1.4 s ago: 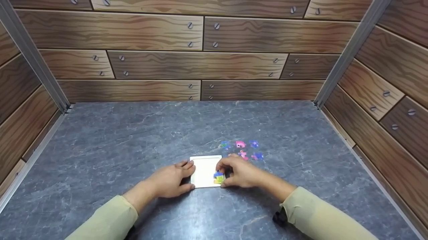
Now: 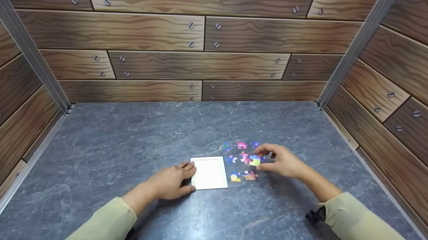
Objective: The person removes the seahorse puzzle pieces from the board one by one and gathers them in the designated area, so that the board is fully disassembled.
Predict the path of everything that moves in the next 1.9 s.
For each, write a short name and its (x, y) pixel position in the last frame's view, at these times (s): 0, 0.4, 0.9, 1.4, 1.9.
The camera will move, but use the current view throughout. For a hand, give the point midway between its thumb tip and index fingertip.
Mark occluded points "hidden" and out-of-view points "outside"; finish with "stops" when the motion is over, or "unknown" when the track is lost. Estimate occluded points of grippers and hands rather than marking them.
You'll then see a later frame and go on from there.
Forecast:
blue and yellow-green puzzle piece: (255, 160) (261, 162) (265, 170) stops
right hand: (259, 164) (266, 166) (269, 171) stops

